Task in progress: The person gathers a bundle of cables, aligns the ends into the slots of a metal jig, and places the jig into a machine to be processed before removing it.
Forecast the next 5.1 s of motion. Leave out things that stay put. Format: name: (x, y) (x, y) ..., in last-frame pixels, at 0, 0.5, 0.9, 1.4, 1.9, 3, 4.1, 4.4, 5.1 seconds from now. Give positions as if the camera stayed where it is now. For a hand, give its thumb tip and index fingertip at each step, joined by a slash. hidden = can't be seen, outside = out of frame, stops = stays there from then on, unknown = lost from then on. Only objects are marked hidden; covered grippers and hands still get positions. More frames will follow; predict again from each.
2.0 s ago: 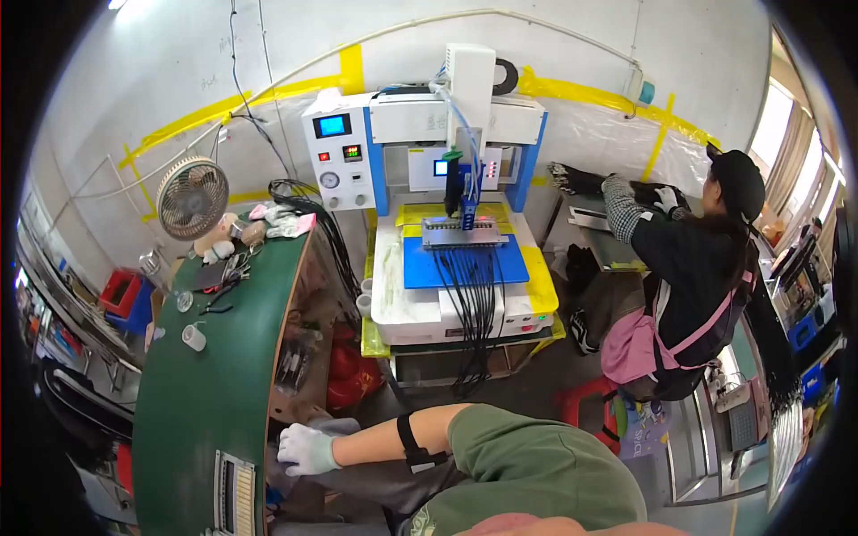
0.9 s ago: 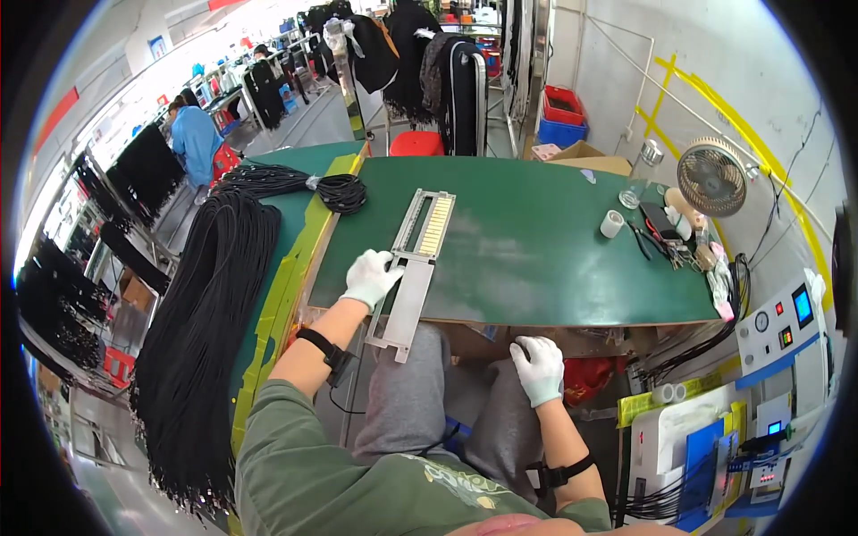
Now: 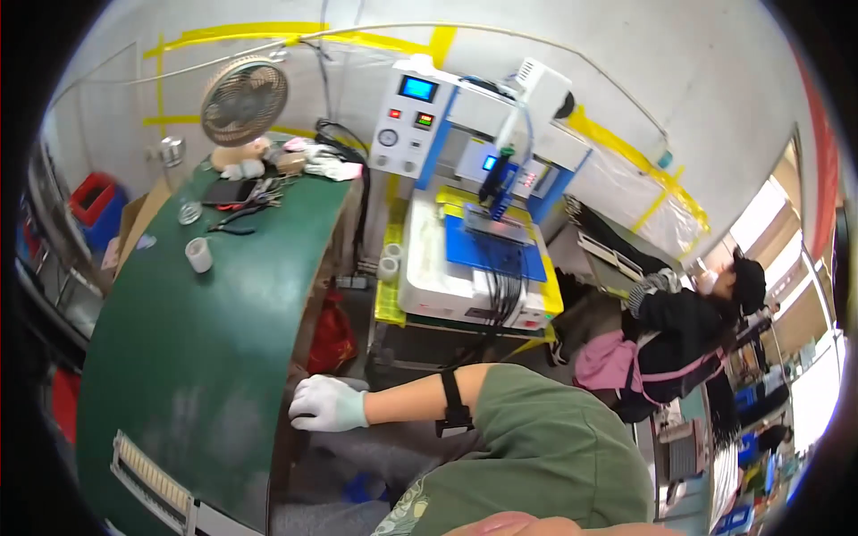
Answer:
right hand: (295, 425)/(295, 417) (291, 436)/(291, 429) (288, 425)/(274, 404) (238, 400)/(230, 339) (265, 426)/(271, 427) (261, 429)/(271, 430) (266, 436)/(272, 435) (259, 452)/(269, 452) (247, 473)/(255, 471)

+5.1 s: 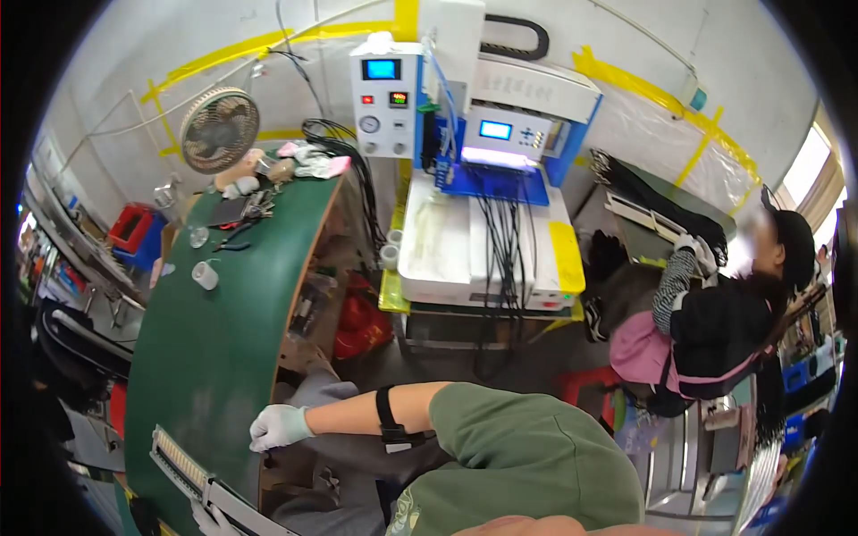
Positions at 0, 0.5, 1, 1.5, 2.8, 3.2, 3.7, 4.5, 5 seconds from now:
left hand: (208, 505)/(190, 495) (211, 501)/(193, 491) (229, 489)/(208, 484) unknown
right hand: (252, 449)/(263, 447) (254, 448)/(260, 446) (218, 401)/(198, 377) unknown

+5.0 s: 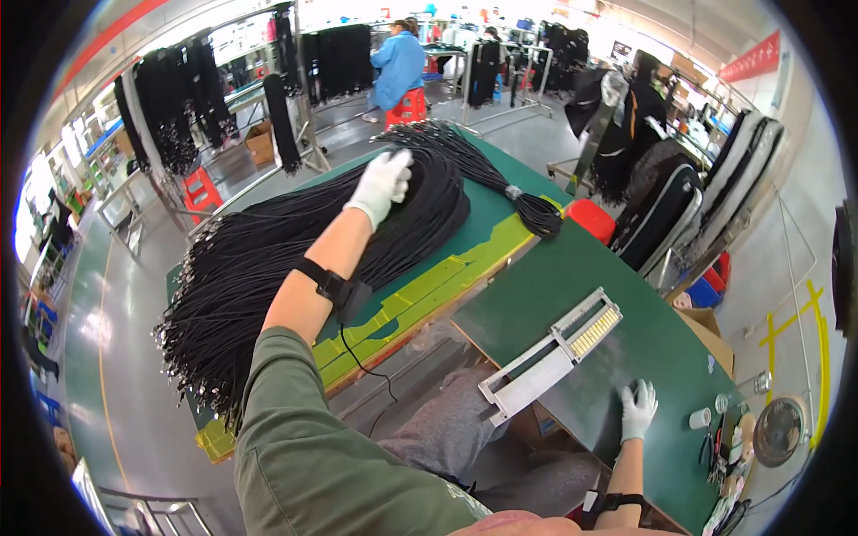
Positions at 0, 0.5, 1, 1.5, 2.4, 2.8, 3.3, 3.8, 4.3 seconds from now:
small bundle of black cables: (308, 230) (357, 277) (351, 274) (420, 270) (452, 327) (550, 391) (632, 429) (645, 438) (649, 437)
left hand: (412, 155)/(408, 161) (514, 335)/(509, 315) (424, 292)/(432, 285) (266, 210)/(276, 201) (305, 255)/(317, 250) (405, 284)/(412, 276) (574, 380)/(574, 372) (558, 366)/(577, 345) (510, 355)/(527, 336)
right hand: (629, 388)/(644, 380) (510, 297)/(480, 299) (537, 352)/(515, 366) (690, 351)/(671, 364) (634, 384)/(625, 384) (668, 423)/(667, 421) (637, 426)/(660, 408) (603, 392)/(606, 382) (600, 386)/(604, 372)

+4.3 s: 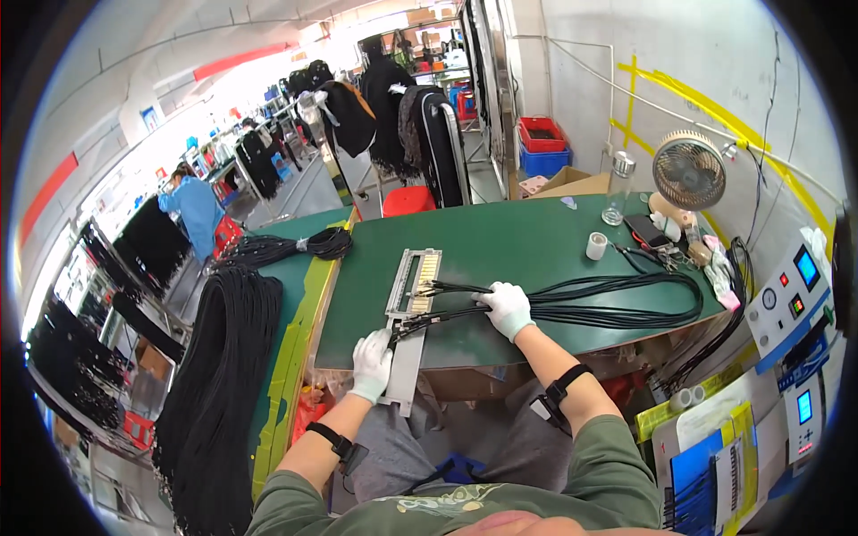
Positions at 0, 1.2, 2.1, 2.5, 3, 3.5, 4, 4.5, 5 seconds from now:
metal slotted jig: (409, 326) (419, 340) stops
small bundle of black cables: (570, 301) (566, 299) (568, 300) (551, 297) (529, 300) (533, 294) (535, 295) (539, 293) (562, 290)
left hand: (391, 354)/(389, 331) (405, 364)/(400, 334) (408, 366)/(405, 338) (413, 349)/(407, 334) (425, 338)/(420, 336) (411, 339)/(410, 339) (396, 330)/(394, 326) (404, 334)/(400, 321) (436, 345)/(430, 325)
right hand: (485, 310)/(476, 297) (473, 312)/(476, 295) (465, 302)/(468, 293) (460, 312)/(461, 301) (428, 344)/(427, 333) (426, 340)/(426, 330) (447, 324)/(448, 321) (450, 321)/(450, 316) (461, 308)/(462, 301)

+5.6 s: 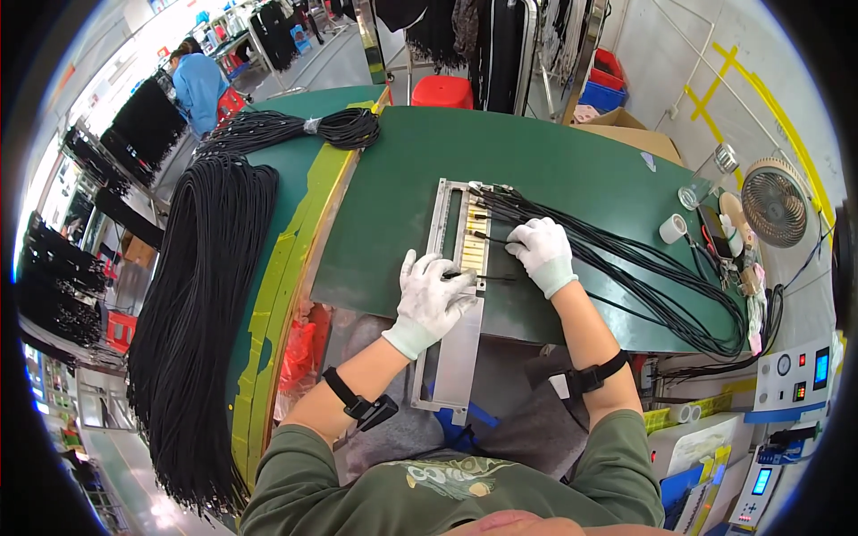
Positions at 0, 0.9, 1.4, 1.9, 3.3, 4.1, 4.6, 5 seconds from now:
small bundle of black cables: (627, 268) (613, 266) (610, 266) (615, 266) (647, 284) (624, 266) stops
left hand: (470, 302)/(471, 277) (443, 271)/(441, 271) (426, 260)/(424, 257) (427, 257)/(425, 250) (434, 253)/(435, 229) (450, 258)/(443, 249) (448, 262)/(441, 261) (438, 258)/(435, 249)
right hand: (510, 248)/(515, 240) (466, 279)/(469, 263) (493, 271)/(494, 265) (500, 269)/(502, 263) (545, 253)/(550, 247) (526, 266)/(530, 259) (502, 282)/(502, 275) (508, 278)/(509, 273)

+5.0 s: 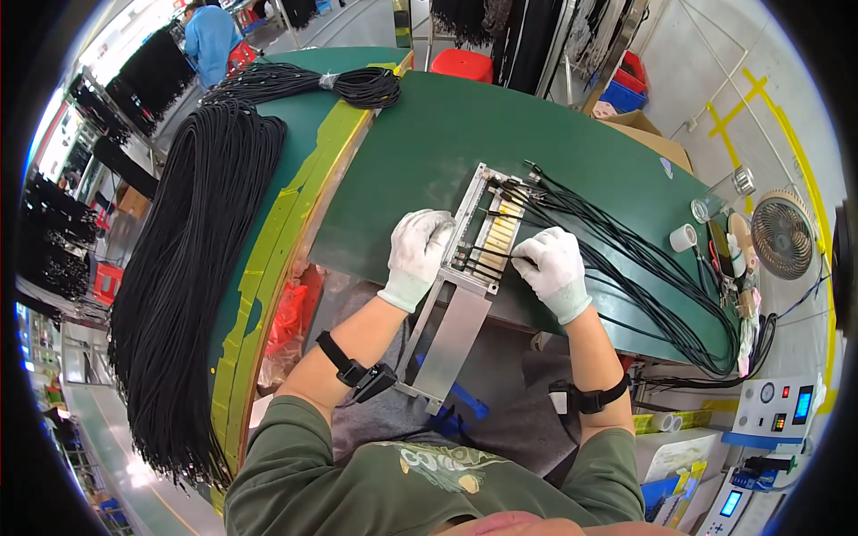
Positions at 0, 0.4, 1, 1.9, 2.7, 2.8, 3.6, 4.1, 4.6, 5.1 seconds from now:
left hand: (448, 230)/(446, 220) (484, 261)/(483, 246) (471, 243)/(462, 237) (448, 228)/(446, 221) (484, 264)/(487, 247) (471, 243)/(469, 230) (456, 228)/(451, 223) (472, 241)/(474, 225) (481, 250)/(479, 236) (471, 241)/(467, 233)
right hand: (517, 260)/(519, 255) (510, 260)/(514, 251) (512, 252)/(517, 241) (517, 258)/(524, 259) (535, 228)/(544, 223) (532, 238)/(540, 230) (508, 254)/(511, 245) (506, 251)/(510, 246) (540, 222)/(544, 216) (485, 246)/(487, 235)

